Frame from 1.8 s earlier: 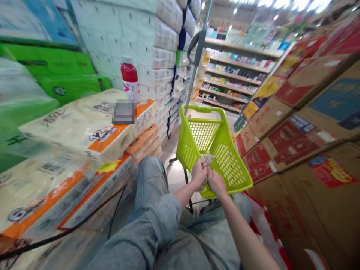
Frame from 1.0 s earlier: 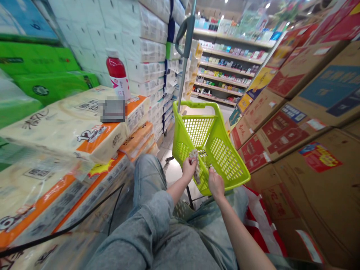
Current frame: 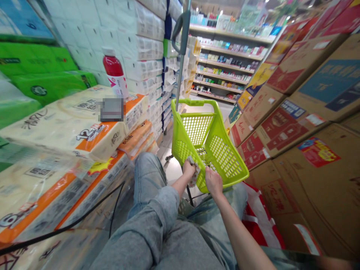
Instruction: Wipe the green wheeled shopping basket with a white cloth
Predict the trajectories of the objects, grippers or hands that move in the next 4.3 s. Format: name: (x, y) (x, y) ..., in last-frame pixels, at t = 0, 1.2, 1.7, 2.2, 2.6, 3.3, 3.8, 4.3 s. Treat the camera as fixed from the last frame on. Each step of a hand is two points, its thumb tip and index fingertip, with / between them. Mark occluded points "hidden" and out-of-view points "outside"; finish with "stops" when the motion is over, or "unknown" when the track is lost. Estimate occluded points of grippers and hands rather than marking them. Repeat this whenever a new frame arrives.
white patterned cloth: (193, 169) (197, 173) (198, 172) (195, 173) (197, 168) (193, 168) (196, 169) (194, 177)
right hand: (208, 168)/(205, 174) (208, 168)/(205, 174) (208, 167)/(206, 173) (211, 168)/(210, 174) (212, 168)/(211, 175) (212, 170)/(211, 177) stops

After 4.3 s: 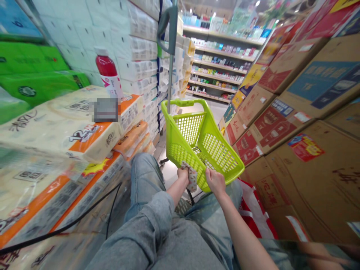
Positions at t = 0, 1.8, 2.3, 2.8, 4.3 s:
white patterned cloth: (191, 175) (189, 166) (188, 166) (187, 164) hidden
left hand: (190, 166)/(188, 166) (189, 154)/(188, 158) (186, 156)/(186, 159) (186, 153)/(184, 154) unknown
right hand: (207, 169)/(207, 176) (207, 170)/(207, 177) (207, 170)/(207, 177) (207, 171)/(208, 178) (196, 159)/(198, 162)

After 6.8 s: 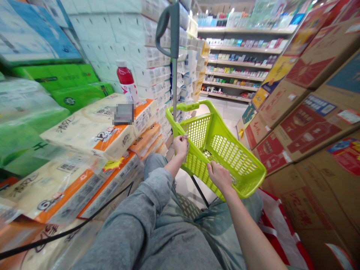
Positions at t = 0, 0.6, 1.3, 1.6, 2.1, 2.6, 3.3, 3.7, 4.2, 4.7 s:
green wheeled shopping basket: (212, 149) (213, 146) (213, 143) (211, 140) (205, 134) (202, 128) (200, 133) (205, 134) (202, 133) (202, 132)
white patterned cloth: (186, 143) (186, 140) (186, 142) (189, 131) hidden hidden (188, 142) (199, 140) (197, 149) (186, 142)
left hand: (186, 137)/(187, 141) (186, 137)/(186, 139) (186, 135)/(186, 136) (189, 133)/(190, 133) (201, 140)/(201, 140) (201, 135)/(200, 136) (204, 143)/(205, 141) (211, 145)/(212, 142) (202, 143)/(203, 139) (190, 136)/(192, 133)
right hand: (208, 165)/(211, 169) (209, 163)/(211, 167) (207, 159)/(211, 163) (205, 154)/(208, 159) (209, 148)/(210, 152) (211, 142)/(210, 145) (211, 146)/(210, 148) (214, 142)/(212, 147) (212, 141)/(211, 150) (209, 141)/(207, 147)

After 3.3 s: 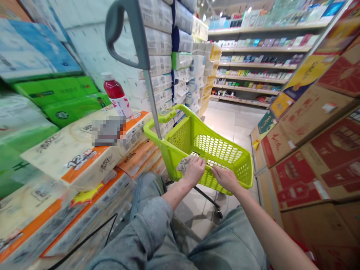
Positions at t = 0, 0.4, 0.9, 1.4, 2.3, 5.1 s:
white patterned cloth: (184, 164) (198, 162) (194, 173) (181, 164) (180, 164) (196, 168)
left hand: (204, 166)/(205, 163) (212, 170)/(213, 166) (201, 166)/(203, 161) (187, 157)/(190, 153) (183, 154)/(186, 150) (195, 161)/(194, 160)
right hand: (212, 170)/(212, 170) (217, 166)/(215, 170) (214, 164)/(214, 172) (211, 164)/(209, 168) (207, 163)/(203, 167) (209, 163)/(210, 174)

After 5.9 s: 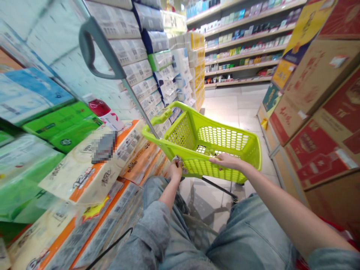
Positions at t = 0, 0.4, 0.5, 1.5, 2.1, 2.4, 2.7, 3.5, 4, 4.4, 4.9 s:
green wheeled shopping basket: (205, 146) (207, 144) (208, 142) (212, 142) (217, 144) (219, 144) (221, 144) (220, 144) (219, 144) stops
white patterned cloth: (180, 164) (181, 159) (183, 158) (179, 165) (176, 157) (176, 156) (177, 158) (191, 174) (178, 155) (176, 156) (170, 156)
left hand: (180, 162)/(180, 164) (176, 151)/(176, 152) (176, 148)/(176, 150) (180, 161)/(178, 164) (179, 151)/(177, 155) (176, 148)/(175, 152) (177, 149)/(177, 153) (189, 169)/(188, 171) (204, 151)/(206, 150) (202, 154)/(206, 150) (197, 152)/(197, 152)
right hand: (209, 160)/(218, 167) (214, 158)/(225, 164) (216, 157)/(227, 164) (226, 151)/(237, 161) (234, 148)/(243, 157) (238, 147)/(244, 154) (240, 146)/(245, 152) (217, 146)/(222, 154) (214, 148)/(218, 155) stops

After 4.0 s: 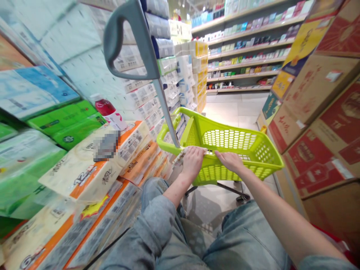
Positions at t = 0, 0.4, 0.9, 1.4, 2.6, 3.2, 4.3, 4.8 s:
white patterned cloth: (179, 157) (178, 157) (172, 157) (174, 157) (183, 153) (182, 140) (181, 140) (190, 129)
left hand: (205, 155)/(206, 153) (203, 157)/(207, 153) (198, 155)/(198, 155) (200, 147)/(198, 152) (182, 134)/(181, 137) (175, 116)/(180, 119) (171, 119)/(180, 135) (173, 98)/(191, 105)
right hand: (215, 152)/(218, 159) (216, 152)/(219, 160) (215, 154)/(218, 160) (215, 154)/(219, 161) (220, 153)/(225, 160) (220, 152)/(225, 159) (220, 151)/(226, 159) (228, 149)/(232, 156)

